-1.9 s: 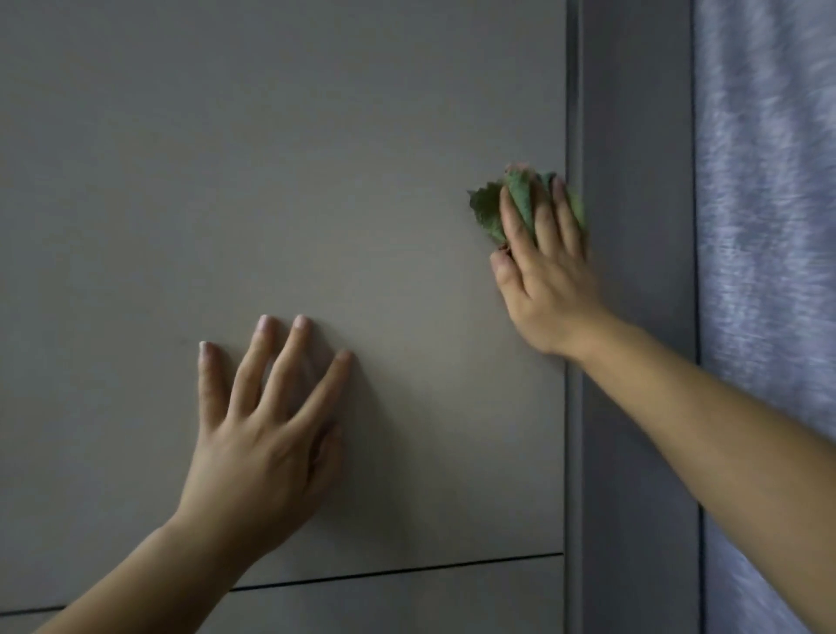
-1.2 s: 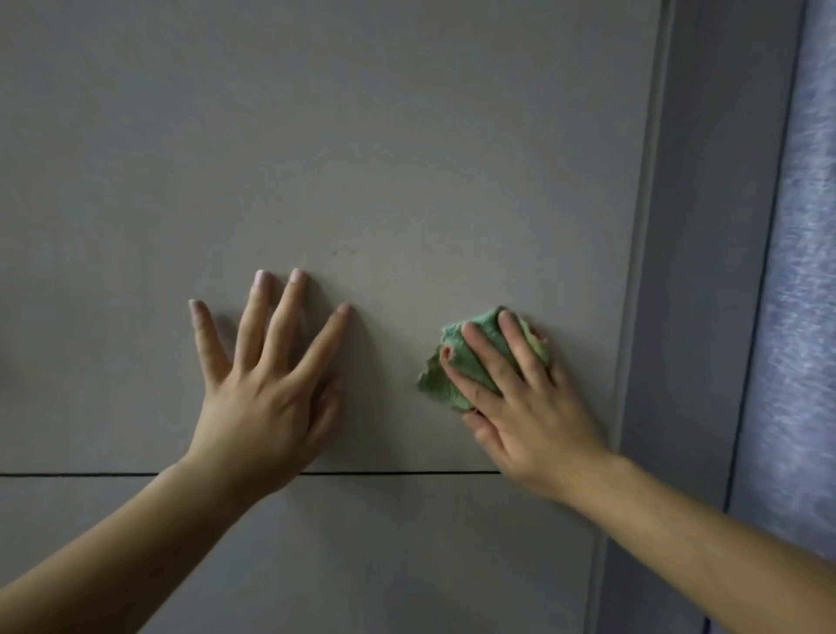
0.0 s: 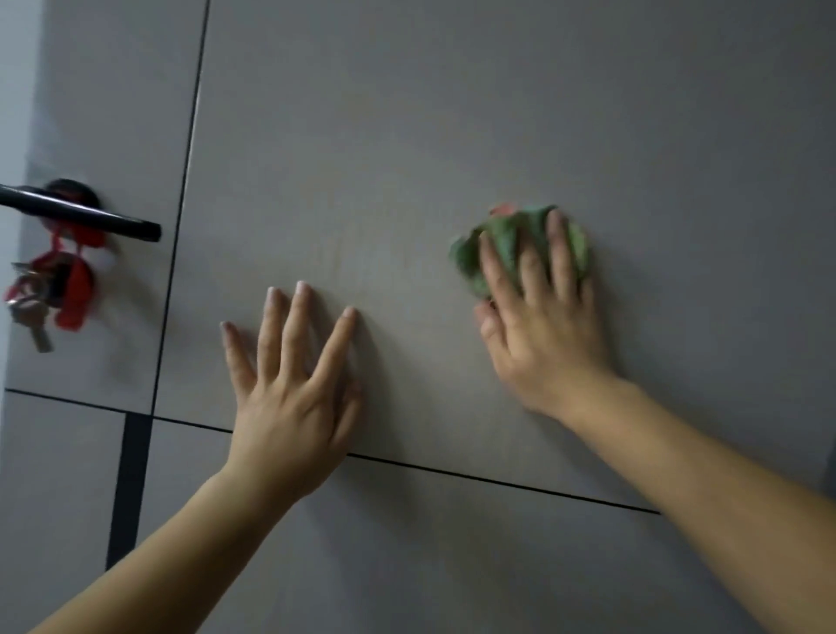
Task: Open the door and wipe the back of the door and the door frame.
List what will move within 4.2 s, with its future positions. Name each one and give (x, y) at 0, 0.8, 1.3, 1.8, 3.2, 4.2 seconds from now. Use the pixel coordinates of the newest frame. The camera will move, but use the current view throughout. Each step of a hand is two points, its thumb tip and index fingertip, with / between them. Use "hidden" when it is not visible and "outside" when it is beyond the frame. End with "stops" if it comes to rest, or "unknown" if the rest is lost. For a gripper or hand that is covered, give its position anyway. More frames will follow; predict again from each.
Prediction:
green and orange cleaning cloth: (521, 251) (386, 224) (281, 215) (214, 231) (345, 346) (491, 436)
left hand: (355, 382)/(342, 311) (281, 409)/(270, 337) (234, 438)/(217, 364) (226, 462)/(212, 392) (238, 516)/(210, 450) (404, 562)/(394, 476)
right hand: (482, 299)/(494, 229) (365, 279)/(356, 216) (264, 268)/(253, 205) (205, 293)/(189, 234) (331, 400)/(310, 340) (479, 485)/(468, 428)

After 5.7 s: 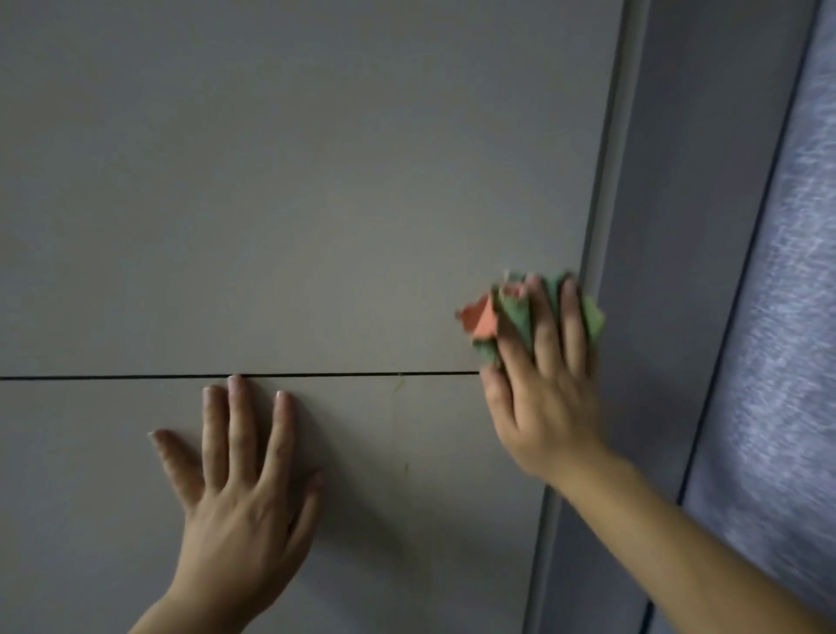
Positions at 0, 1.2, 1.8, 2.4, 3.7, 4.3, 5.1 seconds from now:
green and orange cleaning cloth: (529, 319) (404, 395) (454, 427) (227, 401) outside outside outside
left hand: (318, 465)/(276, 392) (294, 505)/(283, 414) (298, 503)/(283, 417) (140, 517)/(68, 449) (43, 579)/outside (46, 591)/outside (64, 607)/outside
right hand: (485, 354)/(501, 290) (384, 439)/(370, 378) (419, 469)/(423, 409) (237, 450)/(187, 390) outside (1, 528)/outside outside

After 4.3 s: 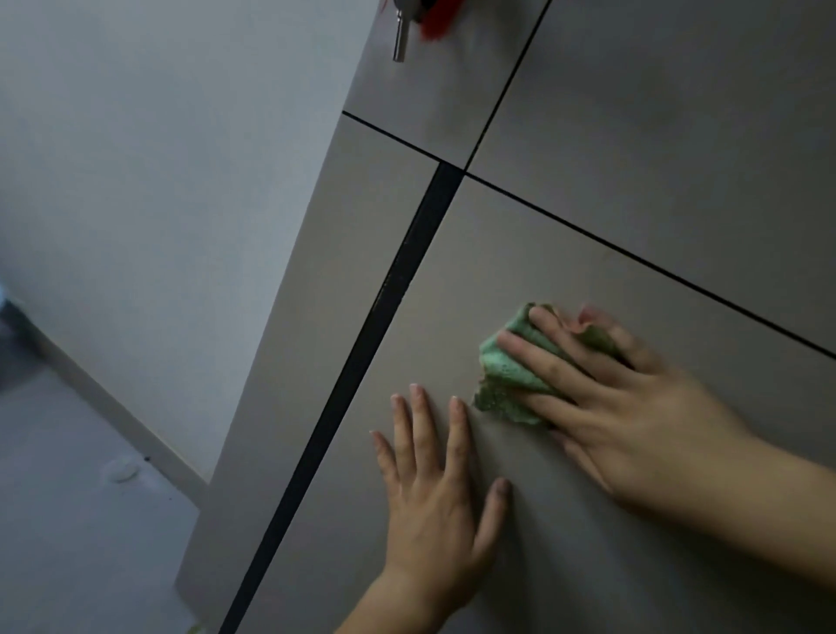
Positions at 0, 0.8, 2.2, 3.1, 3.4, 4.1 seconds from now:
green and orange cleaning cloth: (542, 363) (362, 311) (393, 261) (369, 284) (474, 346) (500, 464)
left hand: (500, 476)/(452, 396) (498, 499)/(445, 421) (491, 486)/(446, 416) (474, 546)/(434, 477) (472, 550)/(431, 481) (466, 553)/(429, 482)
right hand: (547, 411)/(517, 363) (367, 353)/(338, 315) (388, 309)/(367, 259) (363, 329)/(340, 276) (475, 401)/(456, 348) (507, 526)/(482, 467)

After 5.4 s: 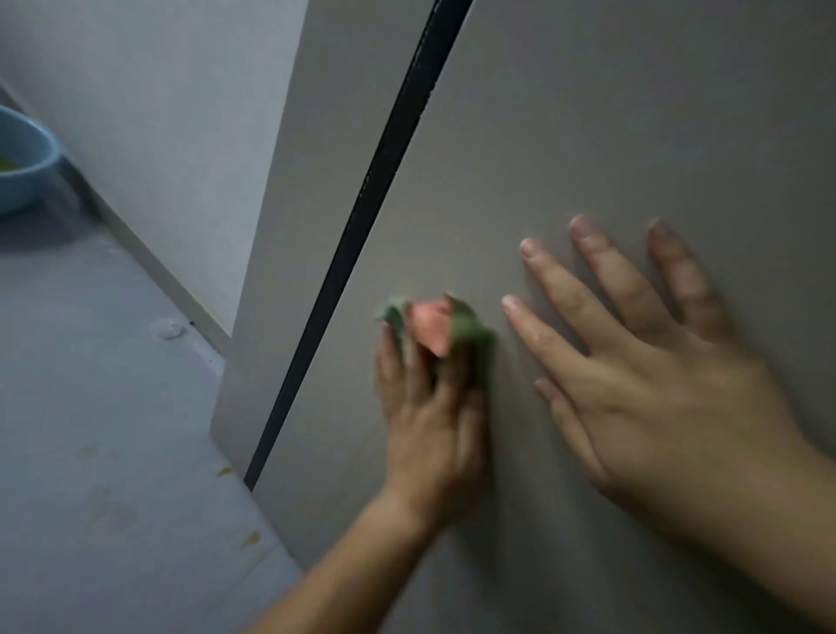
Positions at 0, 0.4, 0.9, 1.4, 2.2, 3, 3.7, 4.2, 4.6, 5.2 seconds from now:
green and orange cleaning cloth: (435, 332) (373, 372) (303, 271) (279, 330) (240, 347) (218, 428) (280, 516) (289, 450) (422, 401) (448, 263)
left hand: (474, 383)/(455, 317) (417, 404)/(382, 354) (345, 301)/(306, 261) (317, 344)/(281, 316) (272, 359)/(237, 335) (242, 424)/(222, 426) (314, 516)/(283, 509) (333, 452)/(297, 440) (469, 457)/(444, 391) (492, 322)/(460, 247)
right hand: (544, 366)/(530, 286) (524, 394)/(489, 320) (495, 402)/(471, 320) (435, 399)/(412, 334) (363, 422)/(356, 371) (317, 427)/(315, 376) (411, 508)/(398, 448) (479, 540)/(458, 466) (577, 550)/(554, 458) (708, 580)/(677, 480)

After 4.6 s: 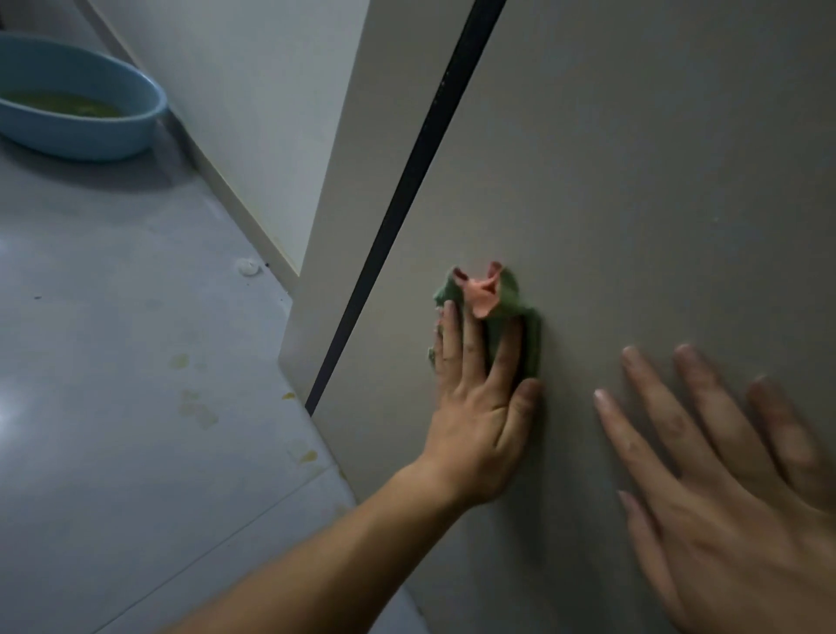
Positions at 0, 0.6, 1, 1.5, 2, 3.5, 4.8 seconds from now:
green and orange cleaning cloth: (485, 314) (528, 154) (733, 191) outside outside (391, 351) (443, 575)
left hand: (529, 375)/(508, 305) (570, 224)/(544, 137) (748, 281)/(784, 160) outside outside (432, 378)/(393, 343) (478, 588)/(440, 565)
right hand: (641, 473)/(626, 377) (804, 519)/(781, 400) outside outside outside (575, 523)/(568, 439) (576, 596)/(557, 512)

